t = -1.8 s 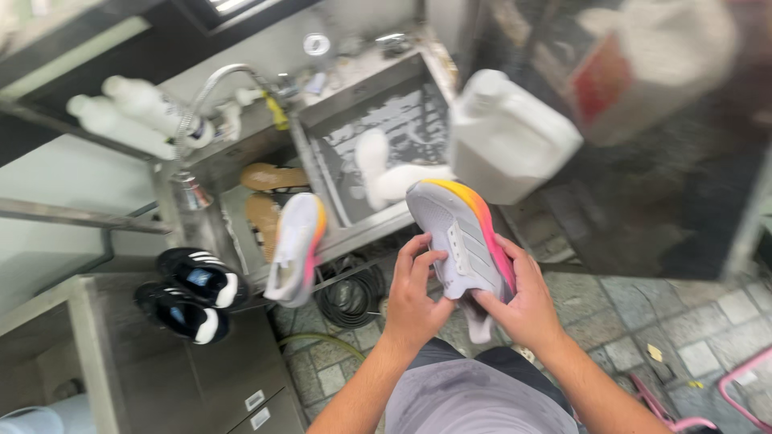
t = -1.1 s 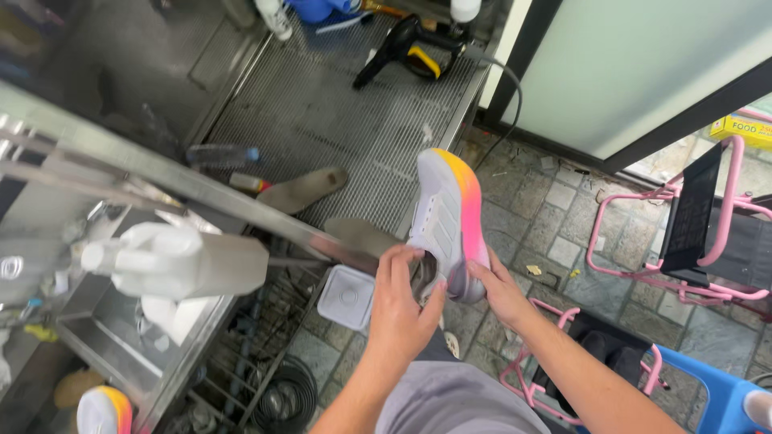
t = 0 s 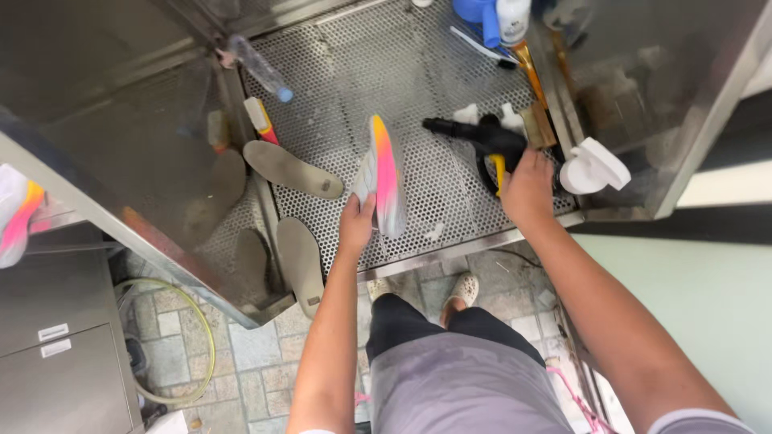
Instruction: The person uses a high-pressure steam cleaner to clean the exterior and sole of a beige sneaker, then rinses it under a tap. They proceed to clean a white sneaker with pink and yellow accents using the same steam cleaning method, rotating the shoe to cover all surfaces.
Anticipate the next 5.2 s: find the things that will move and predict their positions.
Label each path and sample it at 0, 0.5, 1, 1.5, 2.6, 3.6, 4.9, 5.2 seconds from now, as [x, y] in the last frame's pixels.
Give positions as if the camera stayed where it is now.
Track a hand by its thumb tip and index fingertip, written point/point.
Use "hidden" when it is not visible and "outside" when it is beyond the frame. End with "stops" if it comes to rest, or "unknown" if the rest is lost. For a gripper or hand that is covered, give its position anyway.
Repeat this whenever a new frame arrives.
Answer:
white sneaker with pink and yellow sole: [381, 176] [373, 143] [375, 146] [395, 162] [380, 143] [384, 105] [382, 104] [391, 89]
black spray gun with yellow trigger: [489, 143] [536, 241] [533, 246] [553, 244] [578, 234] [530, 311] [552, 314] [550, 308]
left hand: [372, 196]/[369, 189] [358, 150]/[362, 162] [359, 148]/[365, 166] [361, 157]/[383, 167] [373, 143]/[367, 163] [388, 130]/[395, 134] [390, 124]/[395, 128] [388, 114]/[391, 92]
right hand: [494, 180]/[522, 148] [543, 273]/[546, 287] [550, 282]/[551, 293] [561, 294]/[542, 284] [592, 274]/[565, 276] [523, 331]/[531, 344] [530, 338]/[530, 328] [524, 340]/[526, 329]

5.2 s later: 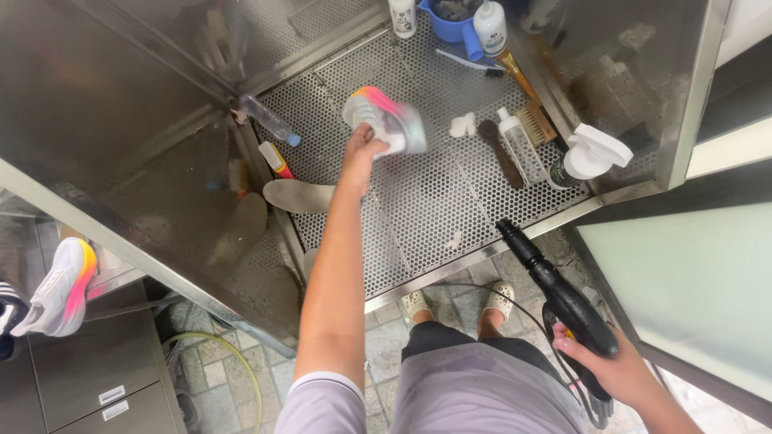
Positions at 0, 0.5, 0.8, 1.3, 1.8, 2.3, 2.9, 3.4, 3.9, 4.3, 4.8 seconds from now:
white sneaker with pink and yellow sole: [384, 121] [375, 155] [384, 141] [421, 136] [402, 151] [394, 139] stops
black spray gun with yellow trigger: [567, 304] [553, 295] [561, 289] [542, 285] [543, 281] [542, 282] [549, 278] [552, 275] [544, 273] [540, 270] [549, 271]
left hand: [385, 144]/[384, 123] [422, 169]/[425, 153] [438, 165]/[424, 136] [428, 165]/[403, 153] [393, 182]/[376, 168] [401, 164]/[386, 140] stops
right hand: [560, 343]/[560, 331] [549, 324]/[548, 317] [553, 314]/[553, 313] [534, 306]/[536, 310] [536, 308]/[541, 314] [536, 304]/[544, 314] [542, 300]/[551, 309] [543, 297]/[548, 303] [537, 296]/[541, 300] [532, 294]/[537, 297] [541, 296]/[539, 296]

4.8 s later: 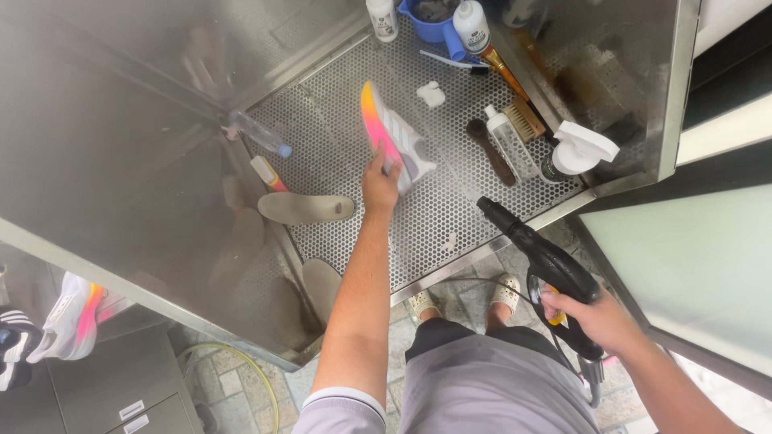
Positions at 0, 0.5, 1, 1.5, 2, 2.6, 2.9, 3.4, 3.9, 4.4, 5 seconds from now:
white sneaker with pink and yellow sole: [391, 137] [384, 140] [384, 147] [382, 146] [382, 146] [383, 145] [378, 144] [378, 152] [372, 155] [380, 176] [363, 153]
black spray gun with yellow trigger: [555, 270] [545, 276] [539, 271] [536, 260] [531, 281] [526, 282] [527, 278] [541, 285] [536, 286] [536, 287] [543, 284]
left hand: [400, 163]/[381, 140] [380, 169]/[366, 143] [383, 177]/[366, 152] [384, 177]/[367, 153] [381, 176]/[365, 151] [383, 175]/[366, 151] [403, 192]/[363, 155] [375, 181]/[362, 163] [386, 184]/[351, 166] [328, 194]/[355, 189] [363, 172]/[309, 155]
right hand: [547, 296]/[546, 295] [540, 299]/[544, 298] [532, 294]/[538, 299] [526, 286]/[533, 290] [526, 306]/[531, 309] [521, 305]/[526, 308] [521, 305]/[523, 303] [535, 321]/[537, 314] [531, 323]/[534, 315] [530, 325]/[533, 317] [539, 319]/[540, 313]

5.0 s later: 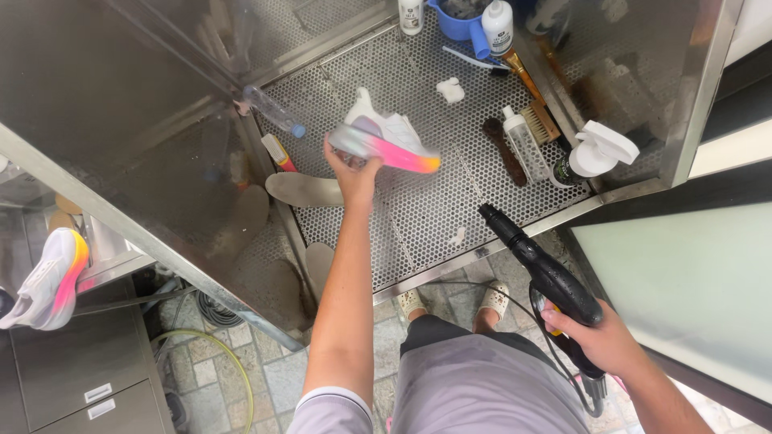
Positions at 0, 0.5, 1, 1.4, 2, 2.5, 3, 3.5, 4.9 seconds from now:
white sneaker with pink and yellow sole: [382, 140] [383, 141] [368, 134] [372, 133] [375, 133] [376, 133] [400, 161] stops
black spray gun with yellow trigger: [554, 281] [536, 267] [536, 265] [542, 264] [541, 260] [542, 260] [535, 274] [538, 274] [542, 251]
left hand: [381, 158]/[328, 136] [394, 164]/[348, 129] [389, 151]/[339, 126] [389, 152]/[350, 120] [388, 155]/[353, 123] [385, 157]/[352, 123] [404, 223]/[405, 198] [396, 202]/[378, 181] [399, 201]/[380, 179]
right hand: [548, 314]/[548, 310] [528, 299]/[536, 305] [529, 301]/[533, 303] [534, 300]/[538, 302] [533, 297]/[536, 298] [534, 294]/[533, 289] [531, 301]/[531, 299] [535, 298]/[540, 302] [537, 279]/[543, 282]

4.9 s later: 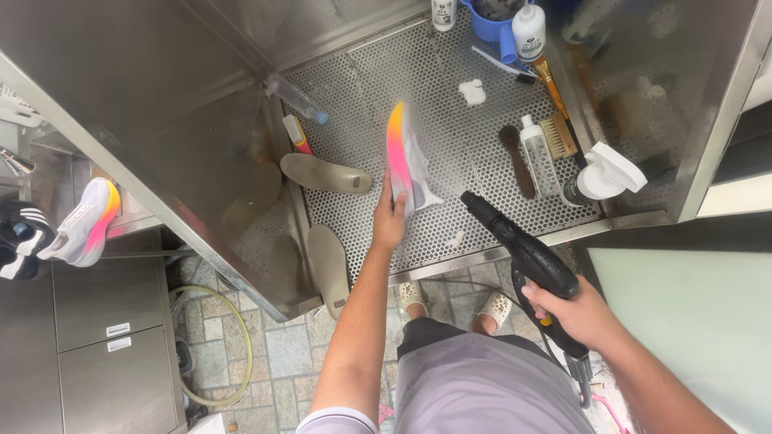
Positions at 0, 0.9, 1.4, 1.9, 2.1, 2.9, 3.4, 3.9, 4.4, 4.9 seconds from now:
white sneaker with pink and yellow sole: [408, 159] [413, 176] [414, 164] [430, 139] [416, 149] [380, 122] stops
black spray gun with yellow trigger: [536, 264] [553, 278] [547, 282] [547, 238] [555, 216] [519, 222] [495, 226] [490, 214] [484, 226] [486, 217]
left hand: [403, 195]/[387, 170] [373, 169]/[390, 154] [429, 209]/[409, 194] [414, 148]/[406, 145] [408, 159]/[406, 164] [364, 129]/[378, 126] [364, 128]/[379, 128] stops
right hand: [526, 292]/[532, 296] [540, 307]/[542, 305] [531, 304]/[533, 306] [537, 260]/[537, 258] [547, 237]/[545, 240] [505, 247]/[513, 256] [481, 249]/[487, 255] [477, 238]/[482, 244] [473, 248]/[478, 255] [473, 239]/[478, 247]

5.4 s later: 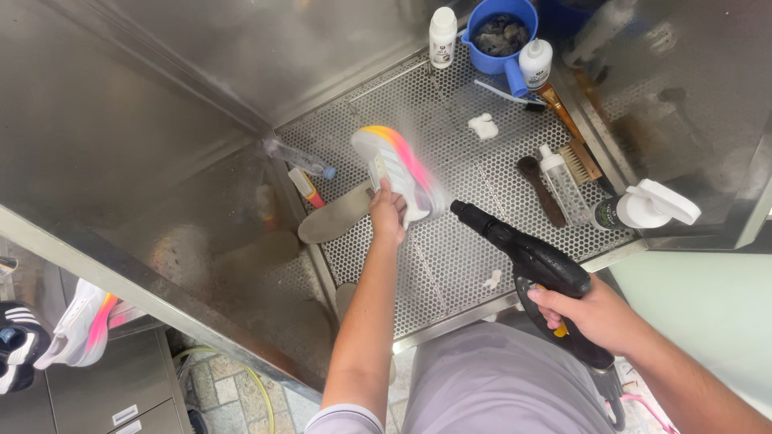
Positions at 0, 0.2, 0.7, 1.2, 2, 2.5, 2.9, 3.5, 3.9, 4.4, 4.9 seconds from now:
white sneaker with pink and yellow sole: [399, 172] [399, 173] [402, 197] [397, 179] [398, 181] [397, 181] [395, 181] [396, 181] [404, 186] [412, 196] [410, 197]
black spray gun with yellow trigger: [540, 268] [538, 266] [554, 270] [564, 275] [577, 267] [571, 253] [573, 237] [568, 220] [570, 216] [558, 255] [557, 255]
left hand: [382, 181]/[394, 179] [381, 182]/[394, 180] [405, 200]/[401, 204] [414, 168]/[415, 170] [400, 177]/[406, 174] [396, 175]/[405, 173] [396, 175]/[402, 171] [395, 175]/[402, 173] [396, 174]/[409, 177] [409, 193]/[412, 185] [414, 201]/[412, 188]
right hand: [533, 294]/[540, 304] [532, 292]/[539, 303] [547, 298]/[545, 299] [558, 293]/[568, 312] [571, 286]/[589, 308] [563, 273]/[582, 299] [564, 258]/[583, 283] [559, 240]/[574, 260] [561, 238]/[559, 252] [551, 277]/[552, 287] [549, 275]/[561, 290]

